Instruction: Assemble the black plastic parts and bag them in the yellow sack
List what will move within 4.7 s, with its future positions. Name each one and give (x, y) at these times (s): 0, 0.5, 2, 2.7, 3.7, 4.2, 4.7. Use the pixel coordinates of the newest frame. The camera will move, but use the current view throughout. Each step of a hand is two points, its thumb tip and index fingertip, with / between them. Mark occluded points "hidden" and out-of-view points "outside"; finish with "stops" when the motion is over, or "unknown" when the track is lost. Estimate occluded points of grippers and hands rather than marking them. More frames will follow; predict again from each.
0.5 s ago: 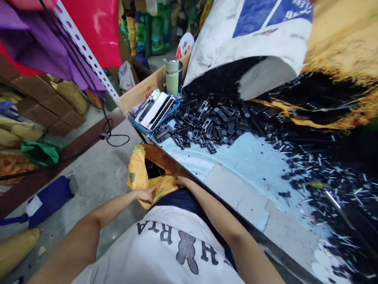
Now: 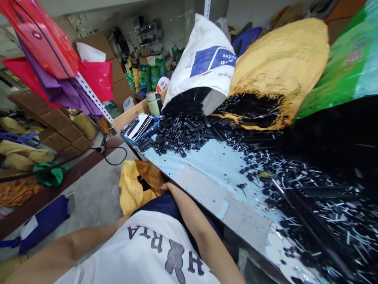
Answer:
yellow woven sack: (136, 185) (133, 190) (137, 173) stops
black plastic handle housing: hidden hidden (209, 163) (203, 175) (198, 166) (203, 179) (204, 179)
short black slotted link: hidden hidden (183, 158) (190, 165) (192, 161) (196, 170) (191, 184)

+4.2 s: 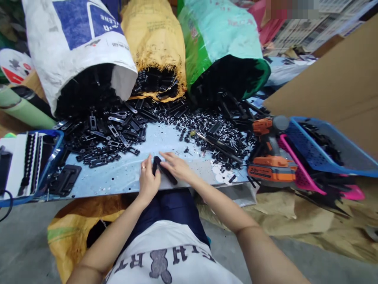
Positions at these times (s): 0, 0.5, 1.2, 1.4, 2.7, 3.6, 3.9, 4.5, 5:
black plastic handle housing: (165, 170) (163, 168) (163, 169) (164, 168) (159, 170) (154, 173) (155, 173) (165, 170) (163, 170)
short black slotted link: (155, 166) (157, 182) (159, 183) (159, 183) hidden hidden hidden (159, 181) (159, 181)
left hand: (157, 168)/(157, 155) (157, 169)/(163, 165) (159, 171)/(163, 164) (160, 171)/(163, 164) (171, 163)/(170, 166) (175, 182)/(169, 172) (177, 182)/(169, 171) (168, 143)/(169, 144) (146, 171)/(146, 174)
right hand: (164, 159)/(161, 149) (215, 144)/(217, 140) (248, 145)/(252, 145) (232, 135)/(232, 131) (182, 179)/(181, 175) (179, 180)/(183, 176) (180, 179)/(184, 174) (184, 153)/(182, 151) (178, 166)/(177, 165)

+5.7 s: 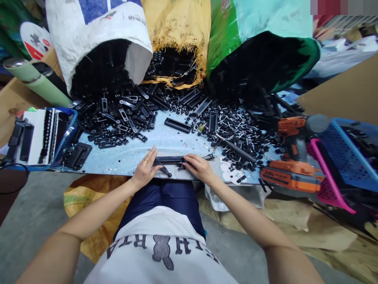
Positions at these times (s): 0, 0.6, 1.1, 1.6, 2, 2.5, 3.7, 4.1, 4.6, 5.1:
black plastic handle housing: (169, 160) (169, 161) (166, 164) (173, 162) (187, 206) (174, 147) (167, 123) stops
black plastic handle housing: (177, 125) (177, 125) (177, 125) (177, 125) (177, 125) (175, 124) (170, 152) (169, 146) (164, 147) (175, 159)
short black slotted link: (165, 170) (165, 170) (158, 168) hidden hidden hidden (155, 146) hidden hidden hidden
short black slotted link: hidden hidden hidden hidden hidden hidden hidden (159, 149) (157, 150) (164, 170)
long black plastic lever: (194, 161) (196, 166) (196, 170) (189, 170) (201, 214) hidden hidden hidden hidden hidden
left hand: (160, 166)/(160, 155) (155, 160)/(156, 155) (161, 168)/(158, 172) (169, 174)/(170, 167) (176, 195)/(174, 195) (186, 153)/(178, 142) (155, 148)/(158, 141) (162, 152)/(164, 142) (159, 152)/(161, 141) (167, 157)/(174, 154)
right hand: (186, 164)/(182, 159) (182, 171)/(180, 158) (158, 164)/(152, 155) (181, 177)/(185, 162) (204, 207)/(199, 202) (175, 128)/(174, 119) (171, 141)/(166, 134) (170, 151)/(165, 138) (169, 152)/(166, 137) (227, 105)/(233, 103)

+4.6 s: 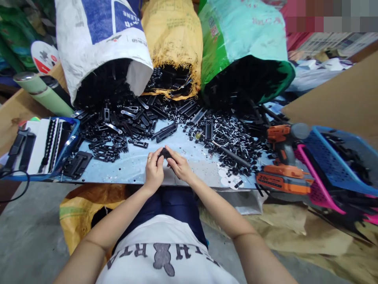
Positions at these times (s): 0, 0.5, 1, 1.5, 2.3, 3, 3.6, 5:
black plastic handle housing: (165, 155) (175, 166) (169, 168) (164, 170) (161, 171) (172, 170) stops
short black slotted link: (159, 157) (164, 177) hidden hidden hidden (162, 178) stops
long black plastic lever: hidden hidden (249, 133) (196, 181) (189, 179) (196, 173) (192, 173) (192, 173)
left hand: (161, 159)/(162, 148) (167, 164)/(174, 161) (169, 163)/(169, 151) (177, 168)/(179, 160) (182, 187)/(177, 168) (189, 164)/(188, 153) (168, 147)/(166, 150) (159, 163)/(156, 160)
right hand: (169, 159)/(166, 145) (221, 115)/(226, 113) (234, 133)/(231, 131) (187, 186)/(186, 179) (186, 182)/(189, 178) (188, 176)/(191, 171) (198, 143)/(195, 144) (186, 168)/(183, 168)

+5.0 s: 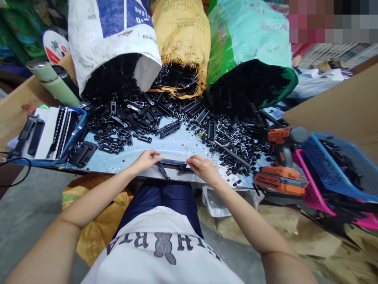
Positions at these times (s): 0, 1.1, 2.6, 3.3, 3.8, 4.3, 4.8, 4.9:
small hammer with black grip: (227, 151) (227, 151) (226, 151) (211, 172) (230, 155) stops
black plastic handle housing: (172, 163) (170, 163) (163, 162) (164, 161) (166, 163) (181, 214) (168, 169) (170, 159)
left hand: (162, 157)/(159, 155) (166, 172)/(161, 174) (169, 163)/(171, 159) (167, 165)/(173, 160) (171, 162)/(161, 163) (167, 213)/(182, 188) (171, 176)/(175, 162) (173, 166)/(176, 154)
right hand: (188, 163)/(185, 164) (161, 167)/(155, 159) (221, 150)/(223, 147) (213, 178)/(211, 167) (185, 173)/(194, 166) (176, 182)/(162, 175) (178, 132)/(177, 126) (174, 130)/(173, 125)

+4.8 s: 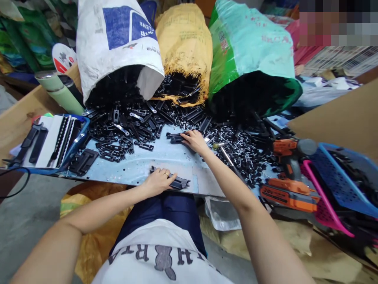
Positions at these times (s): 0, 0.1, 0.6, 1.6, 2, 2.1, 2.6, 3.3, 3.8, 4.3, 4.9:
black plastic handle housing: (178, 138) (173, 136) (173, 133) stops
black plastic handle housing: (170, 178) (172, 168) (173, 143) stops
black plastic handle housing: hidden hidden (167, 117) (185, 172) (180, 164) (181, 161) (179, 175) (167, 171) (167, 171) (167, 172) (165, 174)
long black plastic lever: hidden hidden hidden hidden hidden hidden hidden (210, 157) (191, 194) (186, 180) (186, 181)
left hand: (173, 187)/(177, 172) (175, 176)/(179, 164) (157, 131)/(154, 126) (174, 168)/(176, 158) (175, 166)/(178, 156) (175, 167)/(178, 157) (173, 172)/(183, 170) (177, 175)/(180, 170) (178, 174)/(181, 168) (182, 183)/(181, 170) (182, 186)/(179, 173)
right hand: (181, 141)/(179, 134) (176, 138)/(175, 133) (169, 120)/(170, 113) (184, 163)/(179, 154) (180, 170)/(179, 154) (179, 169)/(177, 154) (212, 125)/(214, 123) (206, 155)/(203, 154) (193, 198)/(193, 187) (188, 185)/(192, 182) (189, 184)/(193, 183)

